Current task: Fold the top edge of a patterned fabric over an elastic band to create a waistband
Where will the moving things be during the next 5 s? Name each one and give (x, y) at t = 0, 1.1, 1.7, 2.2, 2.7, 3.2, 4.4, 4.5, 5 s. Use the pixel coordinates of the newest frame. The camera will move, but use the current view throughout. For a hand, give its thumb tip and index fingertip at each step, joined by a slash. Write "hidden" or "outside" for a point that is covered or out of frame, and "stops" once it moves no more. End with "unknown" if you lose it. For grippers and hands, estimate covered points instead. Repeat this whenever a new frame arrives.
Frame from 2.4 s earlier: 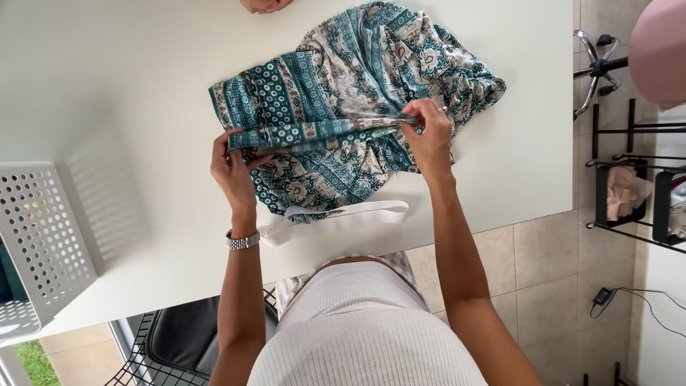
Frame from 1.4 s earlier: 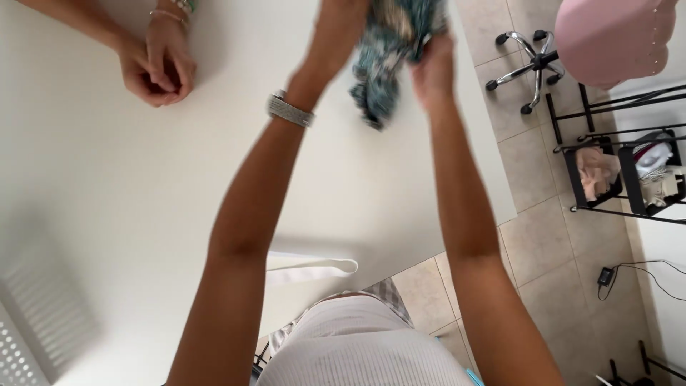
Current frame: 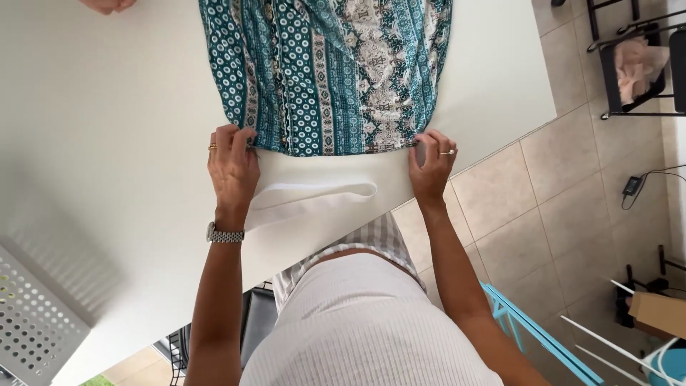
teal patterned fabric garment: (327, 70) (331, 70) (331, 61) stops
left hand: (244, 143)/(253, 138) (265, 147)/(276, 144) (267, 125)/(267, 123) (269, 122)/(266, 116) (249, 138)/(244, 129) (251, 116)/(251, 116) (234, 103)/(247, 91) (233, 102)/(244, 90) (253, 128)/(256, 107)
right hand: (413, 144)/(417, 137) (389, 145)/(379, 139) (397, 122)/(398, 119) (379, 123)/(381, 118) (293, 141)/(279, 125) (302, 125)/(290, 113) (287, 131)/(279, 121) (290, 128)/(283, 122) (299, 127)/(295, 128)

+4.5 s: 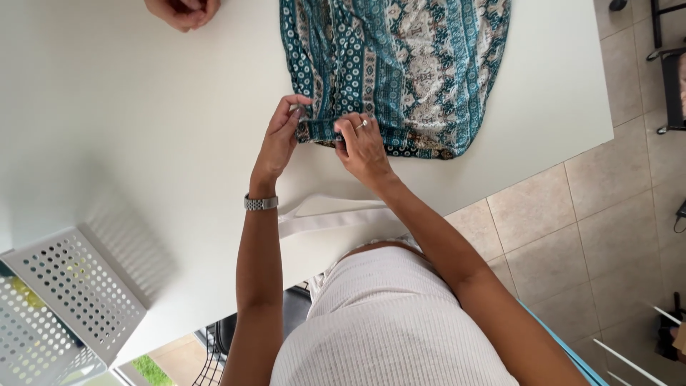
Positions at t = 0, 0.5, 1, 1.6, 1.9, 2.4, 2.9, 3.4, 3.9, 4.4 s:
teal patterned fabric garment: (391, 73) (390, 73) (389, 69) (393, 63) (393, 57) (393, 62) (393, 70) (396, 80) stops
left hand: (292, 112)/(303, 101) (307, 136)/(313, 117) (297, 137)/(310, 108) (301, 112)/(303, 106) (298, 105)/(299, 100) (307, 120)/(310, 105) (287, 133)/(291, 140) (315, 147)/(314, 145) (310, 152)/(314, 146) (302, 152)/(305, 148)
right hand: (341, 137)/(337, 132) (349, 137)/(347, 138) (427, 148)/(433, 134) (470, 132)/(471, 126) (496, 120)/(486, 121) (470, 147)/(483, 138) (487, 149)/(493, 161) (475, 156)/(486, 158) (475, 155)/(482, 156) (476, 146)/(485, 153)

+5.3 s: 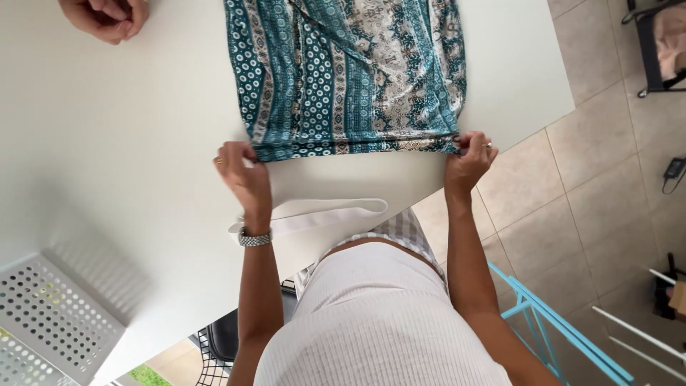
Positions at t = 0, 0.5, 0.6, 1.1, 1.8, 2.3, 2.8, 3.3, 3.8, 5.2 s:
teal patterned fabric garment: (348, 73) (349, 80) (347, 80) (348, 81) (351, 84) (351, 83) (352, 74) (351, 39) (353, 32) (348, 27)
left hand: (249, 157)/(253, 161) (263, 161)/(274, 162) (285, 160)/(301, 158) (303, 179)/(323, 168) (322, 187)/(327, 158) (289, 165)/(306, 157) (281, 154)/(293, 150) (275, 92)/(280, 89) (280, 85)/(278, 75) (449, 103)/(442, 92)
right hand: (460, 137)/(461, 144) (444, 143)/(444, 144) (439, 144)/(435, 143) (443, 162)/(434, 151) (423, 167)/(419, 151) (430, 153)/(430, 141) (447, 147)/(442, 138) (466, 91)/(463, 77) (447, 89)/(464, 69) (449, 108)/(456, 105)

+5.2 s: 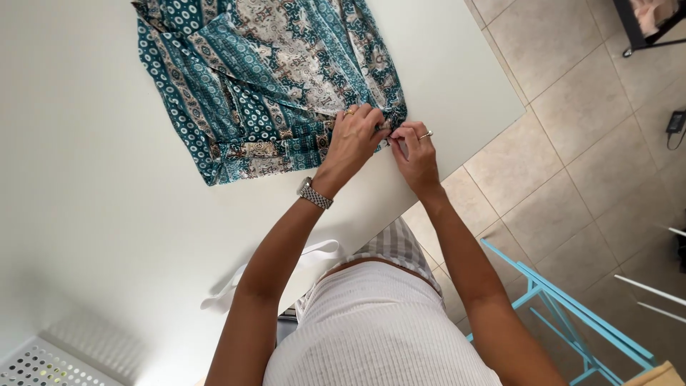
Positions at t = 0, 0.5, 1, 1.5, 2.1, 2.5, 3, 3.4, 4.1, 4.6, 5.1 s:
teal patterned fabric garment: (273, 84) (273, 84) (273, 81) (274, 81) (275, 88) (276, 91) (274, 92) (274, 91) (275, 92) (281, 129) (281, 140)
left hand: (388, 134)/(379, 126) (383, 123)/(382, 124) (384, 136)/(389, 125) (313, 167)/(313, 149) (243, 155)/(239, 159) (230, 171)/(230, 164) (217, 183)/(210, 182) (206, 189)/(200, 181) (216, 203)/(201, 208) (248, 240)/(221, 238) (233, 240)/(206, 232)
right hand: (391, 139)/(395, 136) (390, 141)/(394, 143) (390, 147)/(390, 139) (389, 134)/(386, 129) (385, 128)/(382, 122) (386, 128)/(382, 122) (395, 138)/(393, 129) (400, 127)/(401, 120) (410, 134)/(415, 139) (377, 189)/(394, 176) (378, 186)/(394, 168)

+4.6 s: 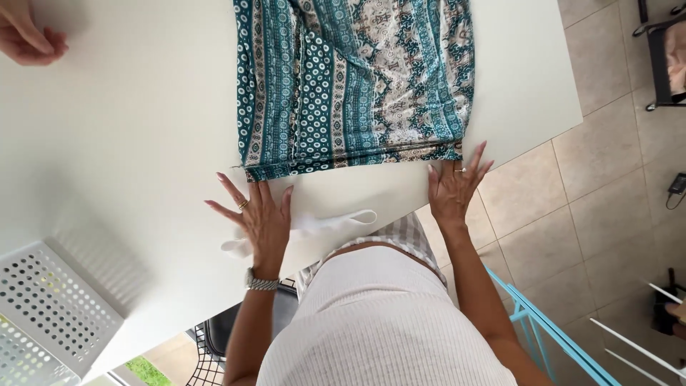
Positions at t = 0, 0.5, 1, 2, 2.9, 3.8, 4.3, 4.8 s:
teal patterned fabric garment: (352, 81) (350, 92) (351, 91) (351, 89) (351, 83) (364, 29) (362, 32) (361, 34)
left hand: (292, 186)/(263, 180) (277, 182)/(249, 170) (276, 183)/(252, 175) (275, 184)/(248, 168) (280, 181)/(260, 165) (262, 50)/(277, 87) (274, 61)/(266, 104) (283, 99)/(278, 87)
right hand: (428, 164)/(446, 156) (430, 162)/(448, 148) (429, 164)/(447, 150) (434, 162)/(450, 145) (431, 163)/(442, 148) (443, 60)/(447, 65) (441, 56)/(447, 64) (444, 81)/(448, 64)

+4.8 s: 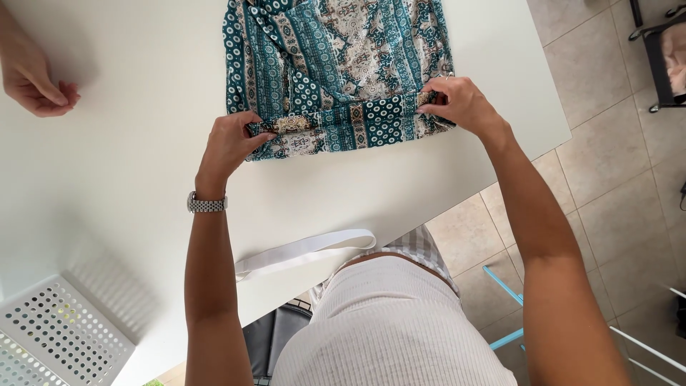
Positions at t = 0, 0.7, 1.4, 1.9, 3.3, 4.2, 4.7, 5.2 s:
teal patterned fabric garment: (338, 73) (327, 109) (342, 134) (354, 89) (368, 75) (369, 66) stops
left hand: (268, 136)/(263, 125) (270, 215)/(263, 198) (293, 204)/(288, 204) (334, 78)/(309, 52) (342, 176)/(341, 172) (336, 177)/(332, 169) (338, 181)/(331, 165) (335, 176)/(337, 162)
right hand: (420, 110)/(424, 94) (412, 191)/(420, 171) (459, 200)/(457, 184) (385, 35)/(392, 0) (489, 88)/(499, 96) (482, 82)/(494, 82) (472, 101)/(463, 86) (478, 96)/(474, 85)

